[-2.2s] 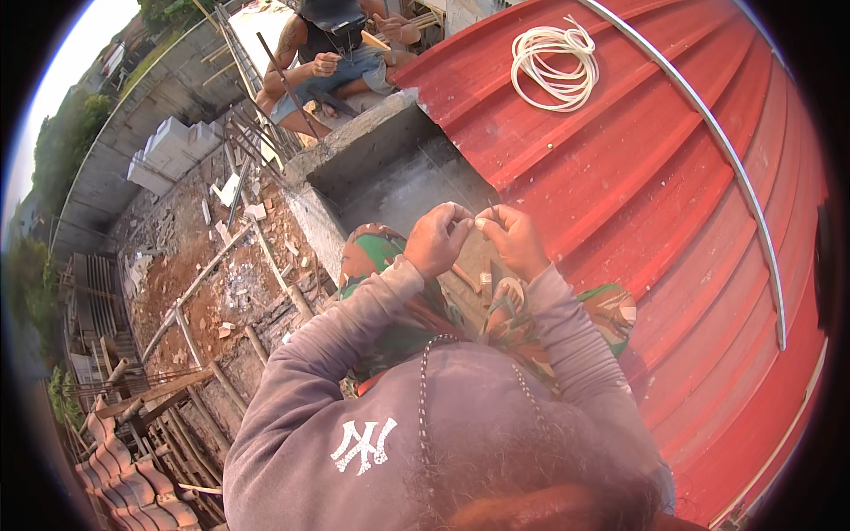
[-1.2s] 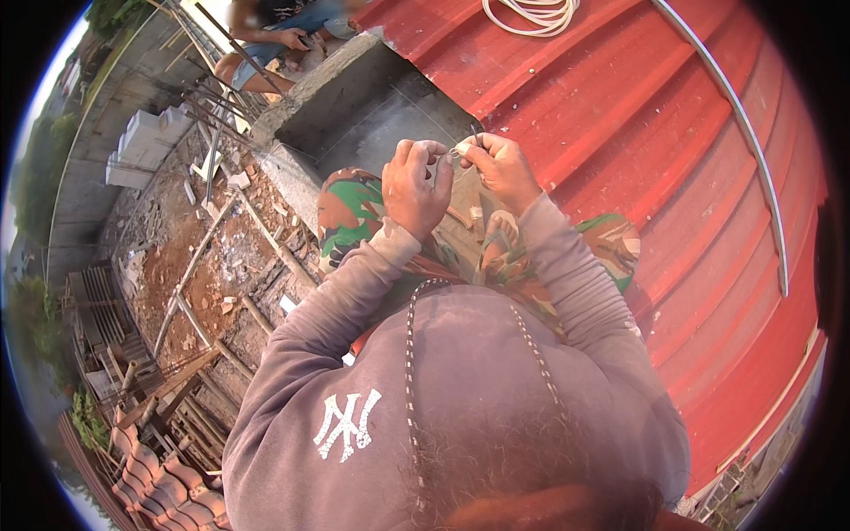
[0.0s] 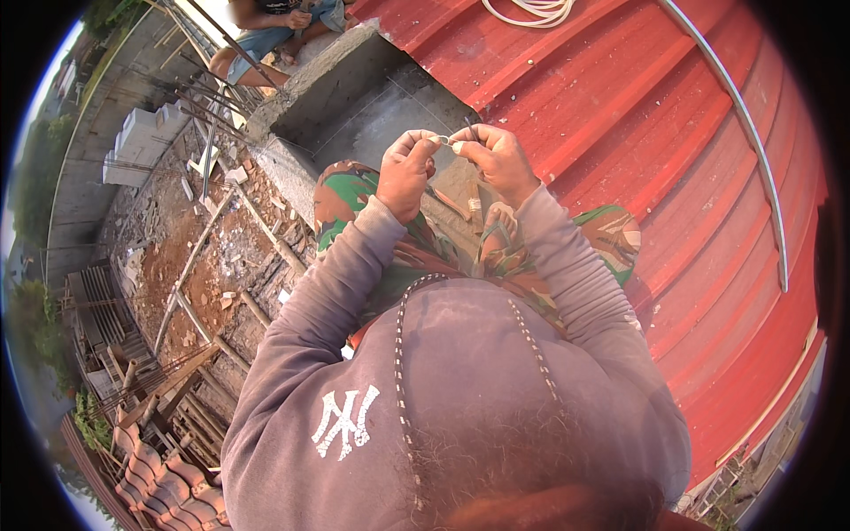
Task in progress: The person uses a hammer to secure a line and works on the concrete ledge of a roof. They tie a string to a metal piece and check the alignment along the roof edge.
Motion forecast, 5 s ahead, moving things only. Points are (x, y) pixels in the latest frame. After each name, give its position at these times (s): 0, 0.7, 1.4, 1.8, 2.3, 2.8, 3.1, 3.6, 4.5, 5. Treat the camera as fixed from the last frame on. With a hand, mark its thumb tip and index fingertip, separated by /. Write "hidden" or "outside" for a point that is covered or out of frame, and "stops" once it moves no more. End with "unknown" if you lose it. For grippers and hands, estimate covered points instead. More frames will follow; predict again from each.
small metal nail: (469, 125) hidden hidden hidden hidden hidden hidden hidden (461, 144) (450, 150)
right hand: (457, 144)/(454, 144) (462, 149)/(463, 153) (460, 150)/(464, 153) (464, 150)/(467, 154) (463, 156)/(467, 160) (465, 157)/(466, 162) (462, 157)/(461, 159) (458, 154)/(459, 156) (463, 155)/(461, 150) (460, 157)/(455, 149)

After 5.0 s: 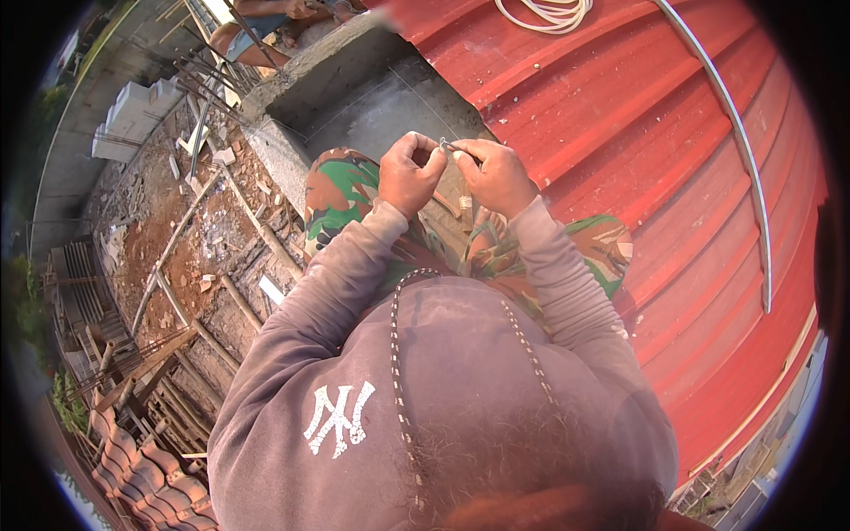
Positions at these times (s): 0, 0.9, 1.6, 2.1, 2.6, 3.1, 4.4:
left hand: (440, 151)/(435, 153) (450, 157)/(446, 154) (444, 159)/(438, 164) (449, 162)/(445, 167) (445, 150)/(443, 147) (451, 149)/(453, 152) (439, 144)/(445, 149)
right hand: (461, 154)/(456, 145) (457, 157)/(451, 157) (457, 156)/(462, 164) (453, 160)/(460, 169) (458, 156)/(461, 163) (453, 156)/(458, 163) (464, 153)/(458, 154)

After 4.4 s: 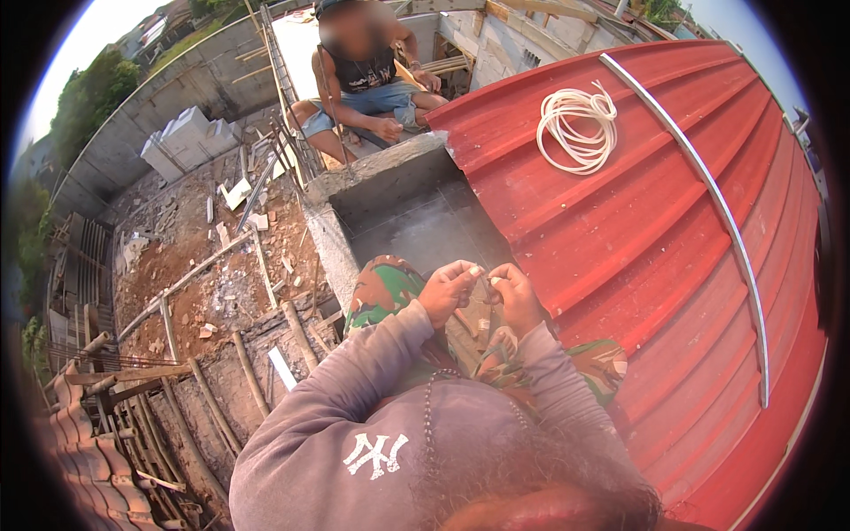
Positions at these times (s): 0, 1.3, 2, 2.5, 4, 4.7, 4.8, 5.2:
small metal nail: (483, 275) (476, 267) (474, 275) (465, 265) (415, 195) (359, 217) stops
thin white string: (485, 276) (478, 265) (477, 278) (467, 282) (433, 227) (400, 251) stops
left hand: (476, 269)/(480, 274) (470, 264)/(471, 274) (474, 269)/(475, 273) (465, 265)/(465, 270) (410, 210)/(409, 207) (363, 221)/(361, 219) stops
right hand: (494, 280)/(489, 280) (483, 278)/(485, 282) (482, 281)/(481, 286) (479, 289)/(485, 290) (475, 255)/(477, 267) (482, 332)/(493, 331) (476, 330)/(485, 326) (457, 331)/(463, 320)

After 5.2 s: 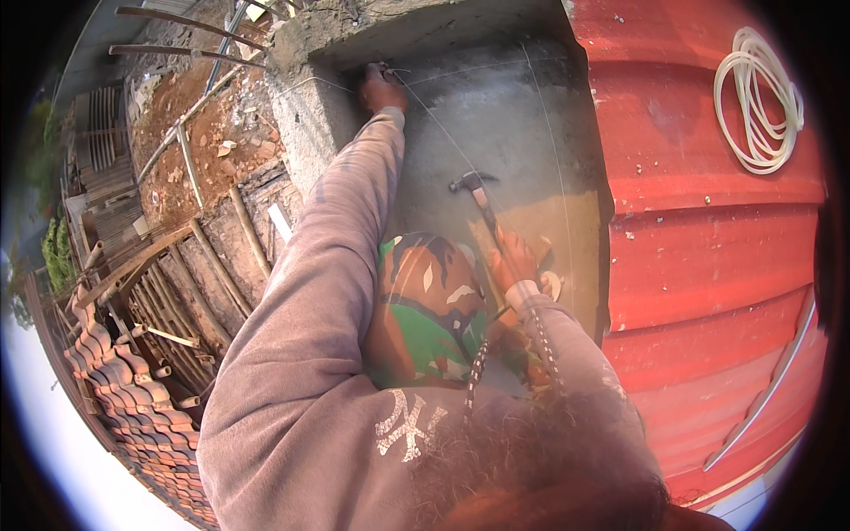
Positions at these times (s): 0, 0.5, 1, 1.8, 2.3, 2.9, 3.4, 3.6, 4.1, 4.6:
claw hammer with wooden handle: (489, 216) (490, 221) (462, 213) (441, 103) (409, 89) (413, 90) (399, 89) (398, 94) (506, 184) (524, 189)
thin white string: (438, 125) (440, 122) (438, 124) (429, 134) (424, 87) (425, 84) (422, 86) (422, 89) (451, 149) (450, 148)
left hand: (388, 71)/(385, 68) (392, 71)/(388, 67) (391, 70)/(388, 66) (392, 70)/(387, 68) (401, 75)/(387, 70) (401, 74)/(389, 71) (391, 72)/(386, 74) (387, 72)/(385, 75) (409, 82)/(394, 78) (435, 96)/(423, 102)
right hand: (494, 253)/(507, 241) (497, 257)/(506, 249) (483, 244)/(476, 243) (452, 147)/(463, 149) (428, 130)/(444, 134) (433, 129)/(448, 133) (426, 131)/(441, 138) (428, 134)/(444, 143) (499, 218)/(505, 229) (523, 217)/(521, 236)

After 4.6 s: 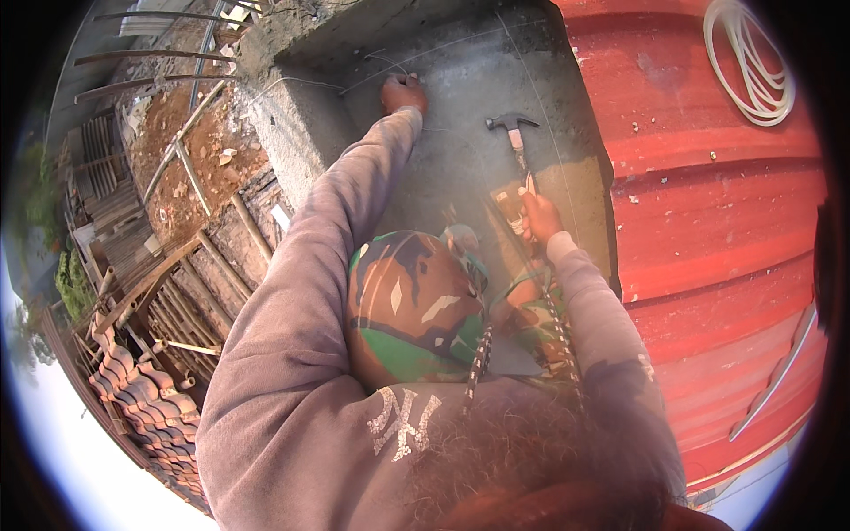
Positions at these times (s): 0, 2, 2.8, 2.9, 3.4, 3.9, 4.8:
thin white string: (438, 129) (408, 105) (415, 119) (414, 118) (408, 121) stops
left hand: (417, 79)/(406, 86) (380, 62)/(381, 62) (326, 83)/(324, 67) (327, 81)/(326, 65) (343, 81)/(334, 66) (368, 70)/(362, 72) (375, 69)/(368, 76)
right hand: (523, 191)/(523, 211) (400, 60)/(400, 54) (385, 66)/(381, 65) (384, 64)/(381, 63) (388, 62)/(391, 60) (379, 68)/(379, 66) (383, 62)/(388, 56)

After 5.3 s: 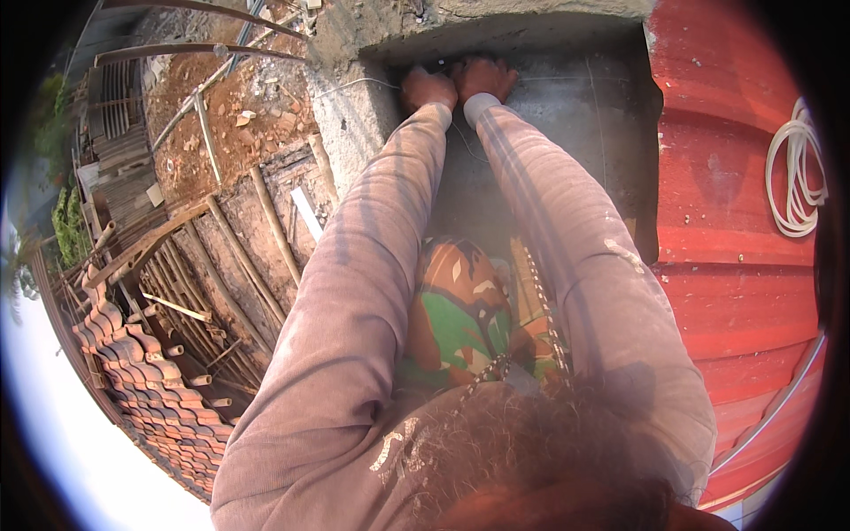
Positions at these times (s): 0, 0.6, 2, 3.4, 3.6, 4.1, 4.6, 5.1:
claw hammer with wooden handle: hidden (570, 212) (569, 206) (482, 115) (527, 193) (526, 218) stops
thin white string: (464, 139) (451, 121) (464, 143) (458, 141) (462, 145) (467, 163) (473, 182) (473, 182)
left hand: (440, 76)/(429, 78) (439, 78)/(433, 89) (448, 68)/(440, 69) (440, 68)/(435, 69) (444, 68)/(436, 68) (604, 85)/(569, 71) (571, 61)/(562, 58) (576, 60)/(563, 54)
right hand: (459, 68)/(465, 65) (455, 128)/(452, 125) (560, 238)/(574, 232) (496, 156)/(507, 158) (524, 218)/(525, 230) (561, 215)/(571, 212) (591, 214)/(593, 215) (599, 210)/(597, 211)

